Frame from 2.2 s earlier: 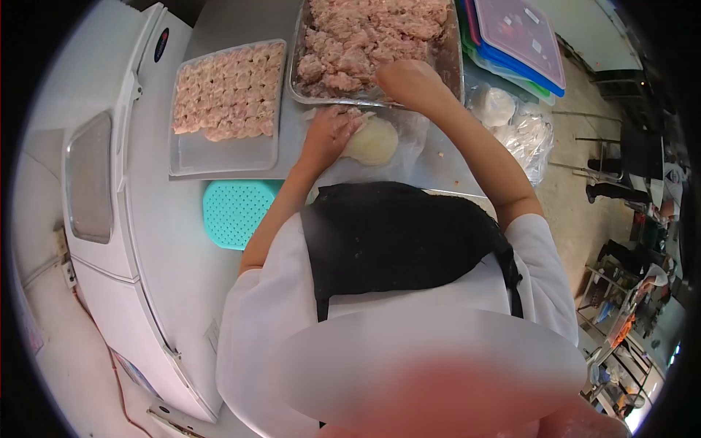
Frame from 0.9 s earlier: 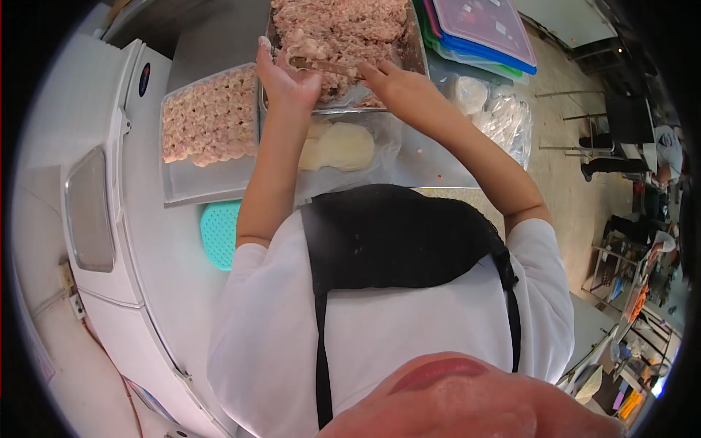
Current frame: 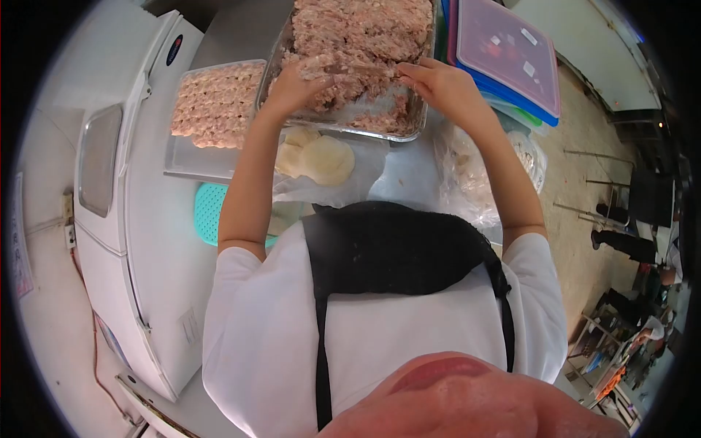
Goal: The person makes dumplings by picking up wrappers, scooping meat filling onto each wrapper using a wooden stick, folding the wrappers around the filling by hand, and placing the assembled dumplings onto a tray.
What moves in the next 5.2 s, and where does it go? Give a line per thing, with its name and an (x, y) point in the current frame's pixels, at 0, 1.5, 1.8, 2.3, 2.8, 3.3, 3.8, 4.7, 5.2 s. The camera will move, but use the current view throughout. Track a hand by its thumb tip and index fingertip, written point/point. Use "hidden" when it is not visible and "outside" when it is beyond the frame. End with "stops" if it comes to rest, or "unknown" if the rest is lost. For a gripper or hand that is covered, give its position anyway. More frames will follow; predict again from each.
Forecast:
wooden stick: (367, 70) (230, 123) (274, 112) (313, 109) (390, 103) (378, 119) (381, 100) (316, 85) (305, 76)
dumpling wrapper with filling: (315, 69) (179, 124) (195, 140) stops
dumpling wrapper with filling: hidden hidden hidden hidden (321, 158) (325, 153) (299, 136) (278, 116) (280, 60)
left hand: (337, 80)/(326, 66) (179, 142)/(173, 125) (191, 150)/(178, 131) (195, 145)/(184, 123) (315, 166)/(323, 149) (322, 155)/(324, 150) (282, 123)/(289, 114) (265, 99)/(285, 93) (234, 47)/(282, 35)
right hand: (404, 85)/(398, 70) (249, 144)/(256, 125) (288, 147)/(297, 136) (335, 137)/(342, 123) (402, 112)/(405, 111) (409, 126)/(411, 125) (402, 106)/(408, 106) (314, 92)/(320, 104) (334, 100)/(338, 83)

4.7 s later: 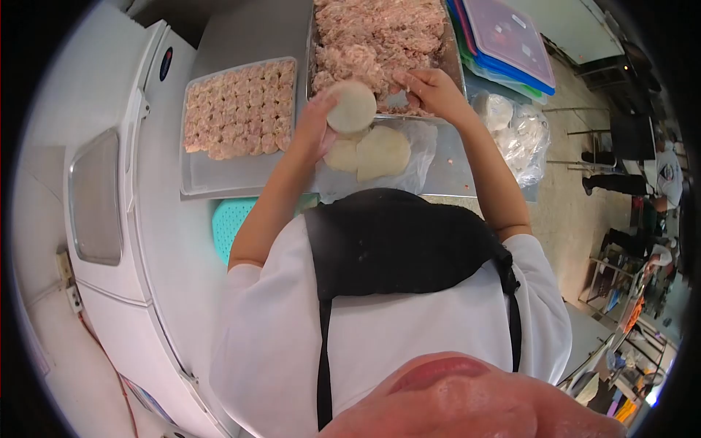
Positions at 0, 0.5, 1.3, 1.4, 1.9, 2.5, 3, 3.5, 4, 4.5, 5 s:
wooden stick: (392, 74) (387, 65) (441, 70) (436, 78) (474, 51) (460, 61) (282, 138) (240, 162) (344, 134) (365, 111) (437, 85)
dumpling wrapper with filling: (350, 106) (352, 48) (410, 68) (411, 71) (423, 59) (382, 70) (248, 135) (193, 166) (194, 162) (214, 152) (207, 155)
left hand: (337, 88)/(352, 83) (301, 32)/(348, 24) (430, 88)/(431, 50) (431, 92)/(430, 64) (441, 72)/(427, 24) (407, 88)/(388, 60) (283, 147)/(266, 114) (213, 176)/(205, 154) (201, 163)/(179, 148) (215, 154)/(193, 134) (373, 172)/(376, 152)
right hand: (395, 80)/(393, 92) (422, 88)/(420, 72) (486, 92)/(474, 80) (479, 97)/(467, 83) (510, 76)/(498, 62) (497, 88)/(490, 69) (346, 145)/(337, 123) (277, 178)/(279, 158) (371, 172)/(377, 152) (399, 143)/(401, 128) (448, 112)/(449, 113)

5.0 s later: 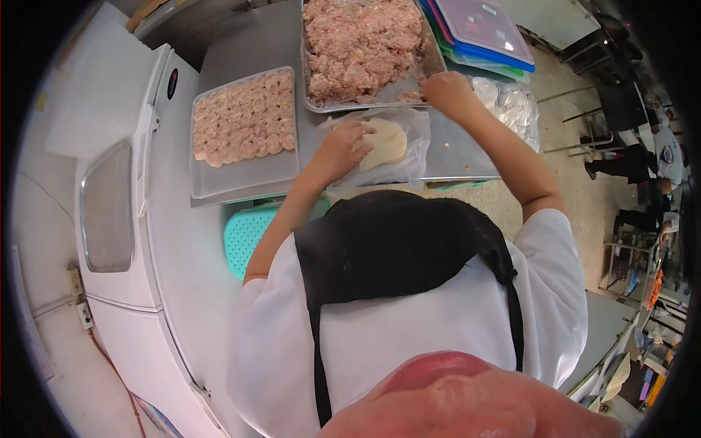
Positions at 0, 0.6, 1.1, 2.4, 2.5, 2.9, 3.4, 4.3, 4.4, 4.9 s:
wooden stick: (419, 70) (418, 97) (387, 97) (361, 62) (376, 63) (358, 57) (413, 47) (416, 49) (398, 63) (334, 79)
dumpling wrapper with filling: hidden (358, 131) (346, 108) (324, 53) (321, 61) (334, 50) (384, 47) (360, 61) (360, 68) (283, 103)
left hand: (372, 152)/(372, 134) (362, 131)/(356, 126) (343, 108)/(334, 109) (280, 46)/(321, 38) (281, 50)/(320, 42) (300, 34)/(328, 32) (407, 59)/(395, 25) (388, 64)/(369, 46) (381, 77)/(365, 52) (307, 112)/(292, 97)
right hand: (434, 92)/(435, 93) (433, 101)/(439, 100) (396, 95)/(406, 95) (388, 76)/(385, 66) (396, 77)/(394, 66) (398, 71)/(391, 59) (456, 60)/(444, 55) (452, 60)/(442, 55) (440, 76)/(428, 67) (376, 78)/(368, 66)

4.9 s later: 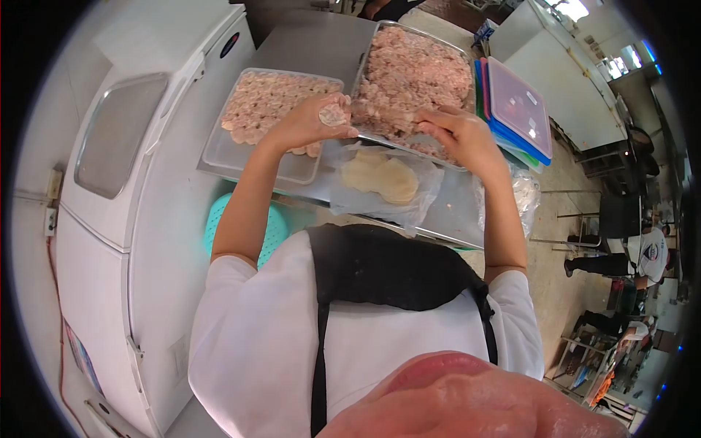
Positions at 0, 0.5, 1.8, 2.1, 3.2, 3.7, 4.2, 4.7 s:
wooden stick: (389, 114) (354, 121) (450, 152) (425, 152) (427, 135) (417, 147) (432, 111) (425, 117)
dumpling wrapper with filling: (334, 114) (218, 127) (226, 134) stops
dumpling wrapper with filling: hidden hidden hidden hidden (385, 166) (379, 160) (389, 106) (384, 97)
left hand: (353, 132)/(345, 112) (228, 137)/(225, 124) (333, 147)/(334, 130) (389, 181)/(394, 168) (389, 167)/(383, 159) (369, 148)/(373, 150) (382, 93)/(389, 91) (352, 77)/(385, 81)
right hand: (425, 128)/(421, 115) (381, 147)/(381, 137) (467, 143)/(474, 147) (441, 160)/(441, 162) (439, 134)/(443, 136) (433, 153)/(441, 158) (443, 114)/(434, 125) (442, 132)/(441, 122)

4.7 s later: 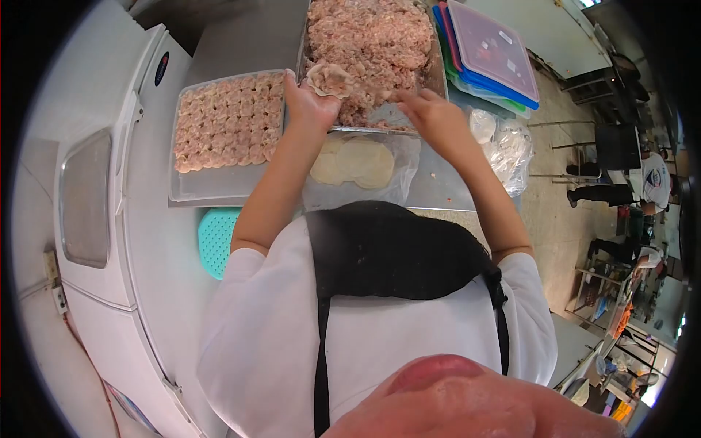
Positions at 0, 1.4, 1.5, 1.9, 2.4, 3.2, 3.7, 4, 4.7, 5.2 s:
wooden stick: (381, 95) (414, 92) (424, 79) (423, 88) (324, 134) (234, 181) (284, 160) (333, 164) (375, 158) (402, 129)
dumpling wrapper with filling: (330, 80) (372, 85) (379, 83) (376, 89) (292, 128) (211, 180) (186, 173) (173, 189) (272, 174) (272, 167)
left hand: (285, 70)/(327, 60) (393, 93)/(378, 78) (402, 99)/(385, 77) (404, 110)/(391, 84) (324, 148)/(312, 121) (234, 201)/(226, 178) (201, 190)/(190, 163) (182, 196)/(173, 181) (276, 180)/(267, 146) (271, 177)/(254, 141)
right hand: (405, 109)/(401, 96) (441, 101)/(437, 92) (450, 97)/(445, 88) (460, 112)/(456, 97) (385, 149)/(378, 132) (280, 199)/(276, 177) (323, 188)/(325, 167) (358, 196)/(357, 184) (396, 186)/(396, 172) (431, 153)/(426, 142)

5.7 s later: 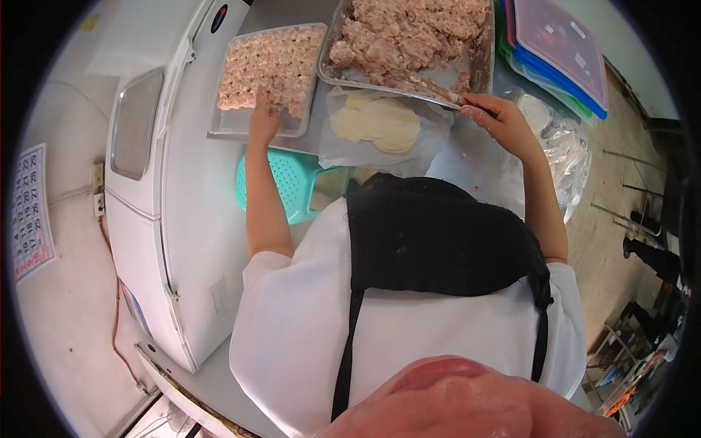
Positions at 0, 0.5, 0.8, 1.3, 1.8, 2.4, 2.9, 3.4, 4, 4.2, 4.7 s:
wooden stick: (436, 90) (446, 78) (476, 65) (460, 56) (424, 93) (394, 81) (413, 52) (431, 53) (428, 77) (427, 44) (462, 53)
dumpling wrapper with filling: hidden hidden hidden (380, 117) (366, 107) (321, 75) (364, 38) (379, 29) (403, 68) (385, 53) (401, 44)
left hand: (273, 110)/(260, 83) (281, 108)/(268, 79) (283, 111)/(277, 85) (387, 124)/(388, 115) (350, 90)/(357, 88) (306, 68)/(315, 55) (319, 23)/(353, 18) (356, 6)/(386, 7) (416, 85)/(426, 62) (402, 59)/(394, 46) (427, 66)/(419, 27)
right hand: (468, 112)/(464, 98) (477, 98)/(472, 90) (486, 62)/(500, 67) (473, 68)/(474, 69) (439, 98)/(449, 97) (420, 84)/(427, 94) (443, 74)/(447, 66) (466, 72)/(464, 59) (473, 98)/(461, 83) (472, 73)/(468, 52) (495, 78)/(485, 65)

